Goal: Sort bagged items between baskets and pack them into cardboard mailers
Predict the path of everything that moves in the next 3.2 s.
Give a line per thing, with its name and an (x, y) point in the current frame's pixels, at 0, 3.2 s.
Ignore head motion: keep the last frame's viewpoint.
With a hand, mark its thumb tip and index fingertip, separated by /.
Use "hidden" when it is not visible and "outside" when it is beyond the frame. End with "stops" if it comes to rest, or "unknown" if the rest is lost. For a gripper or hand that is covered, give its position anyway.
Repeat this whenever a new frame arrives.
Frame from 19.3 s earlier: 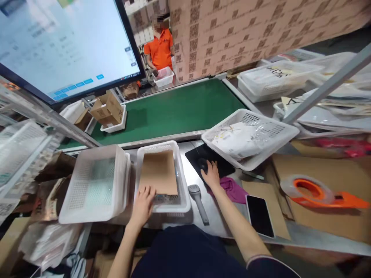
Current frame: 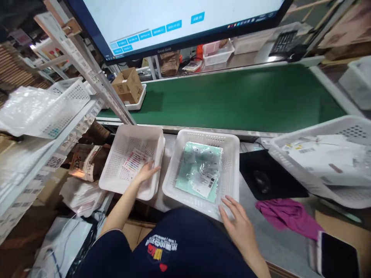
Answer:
small pink printed packet: (135, 162) (213, 186)
white plastic basket: (201, 171) (210, 178)
left hand: (158, 166)/(155, 162) (196, 177)/(186, 164)

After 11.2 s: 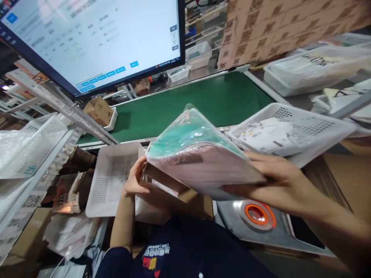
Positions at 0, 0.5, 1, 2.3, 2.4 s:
green item in clear plastic bag: (200, 154) hidden hidden (172, 190) (170, 193)
brown cardboard mailer: (174, 197) (177, 195) (163, 191) (147, 193) (143, 189)
left hand: (149, 193)/(149, 157) (149, 200)/(153, 156) (157, 212)/(156, 163) (150, 212)/(154, 173) (148, 216)/(148, 169)

